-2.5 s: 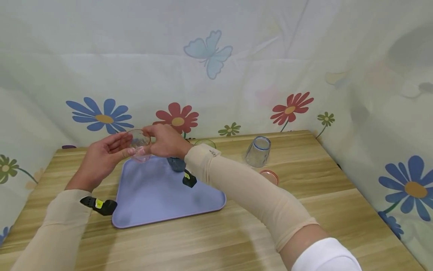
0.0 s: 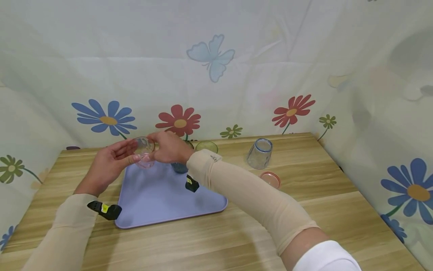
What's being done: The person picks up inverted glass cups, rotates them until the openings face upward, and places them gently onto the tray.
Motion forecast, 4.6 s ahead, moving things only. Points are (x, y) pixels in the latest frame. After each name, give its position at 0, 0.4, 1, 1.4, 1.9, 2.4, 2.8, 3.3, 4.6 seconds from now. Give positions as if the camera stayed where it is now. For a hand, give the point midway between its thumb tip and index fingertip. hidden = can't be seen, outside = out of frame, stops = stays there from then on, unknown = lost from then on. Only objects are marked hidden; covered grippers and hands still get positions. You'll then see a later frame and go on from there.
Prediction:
left hand: (136, 145) (136, 146) (137, 147) (137, 148) (136, 149) (136, 150) (136, 150) (136, 151) (138, 155)
right hand: (144, 148) (144, 148) (144, 150) (144, 151) (144, 152) (144, 154) (145, 155) (146, 158) (146, 161)

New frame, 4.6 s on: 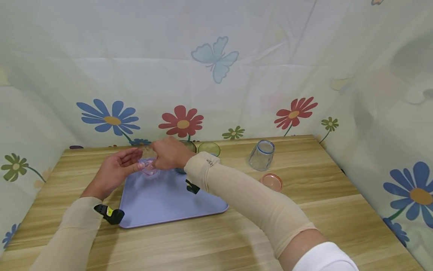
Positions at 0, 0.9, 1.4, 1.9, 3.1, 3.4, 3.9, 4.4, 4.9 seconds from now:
left hand: (141, 155) (142, 156) (143, 156) (143, 156) (147, 155) (150, 155) (152, 158) (149, 164) (144, 172)

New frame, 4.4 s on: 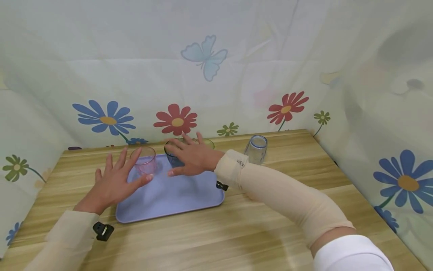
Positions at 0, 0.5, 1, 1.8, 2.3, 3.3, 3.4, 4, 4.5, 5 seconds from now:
tall orange-pink glass cup: (254, 196) (254, 196) (254, 196) (254, 196) (254, 196) (261, 187) (261, 187) (263, 187) (258, 186) (261, 183)
left hand: (144, 161) (139, 169) (135, 179) (133, 184) (130, 189) (123, 193) stops

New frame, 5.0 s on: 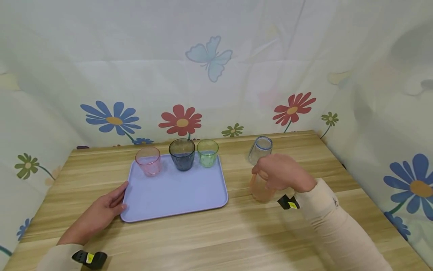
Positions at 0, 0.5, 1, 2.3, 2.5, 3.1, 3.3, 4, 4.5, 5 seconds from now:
tall orange-pink glass cup: (263, 186) (264, 182) (265, 178) (263, 172) (262, 172) (253, 172) (249, 171) (238, 171) (234, 171) (228, 171)
right hand: (257, 177) (259, 172) (259, 169) (257, 163) (256, 163) (246, 165) (242, 164) (230, 163) (224, 162) (219, 162)

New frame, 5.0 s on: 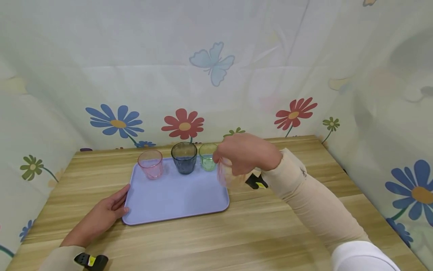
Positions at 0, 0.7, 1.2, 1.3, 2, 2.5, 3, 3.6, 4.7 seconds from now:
tall orange-pink glass cup: (231, 174) (224, 173) (220, 175) (219, 175) (218, 177) (217, 178) (216, 177) (208, 176) (185, 174)
left hand: (129, 195) (129, 194) (129, 194) (129, 195) (129, 194) (129, 195) (129, 194) (132, 195) (137, 196)
right hand: (221, 165) (214, 165) (210, 168) (210, 169) (209, 171) (209, 170) (207, 170) (199, 169) (180, 170)

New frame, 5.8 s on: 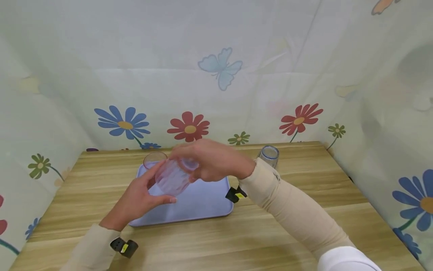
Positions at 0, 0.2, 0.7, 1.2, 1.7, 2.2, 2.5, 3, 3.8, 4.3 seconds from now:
tall orange-pink glass cup: (175, 175) (175, 174) (171, 171) (170, 168) (174, 166) (177, 166) (176, 166) (167, 167) (181, 164) (188, 161)
left hand: (169, 177) (170, 175) (166, 172) (162, 169) (165, 166) (168, 165) (169, 165) (175, 165) (176, 158) (176, 153)
right hand: (176, 171) (177, 170) (177, 167) (179, 166) (184, 166) (185, 167) (181, 167) (168, 169) (170, 165) (180, 151)

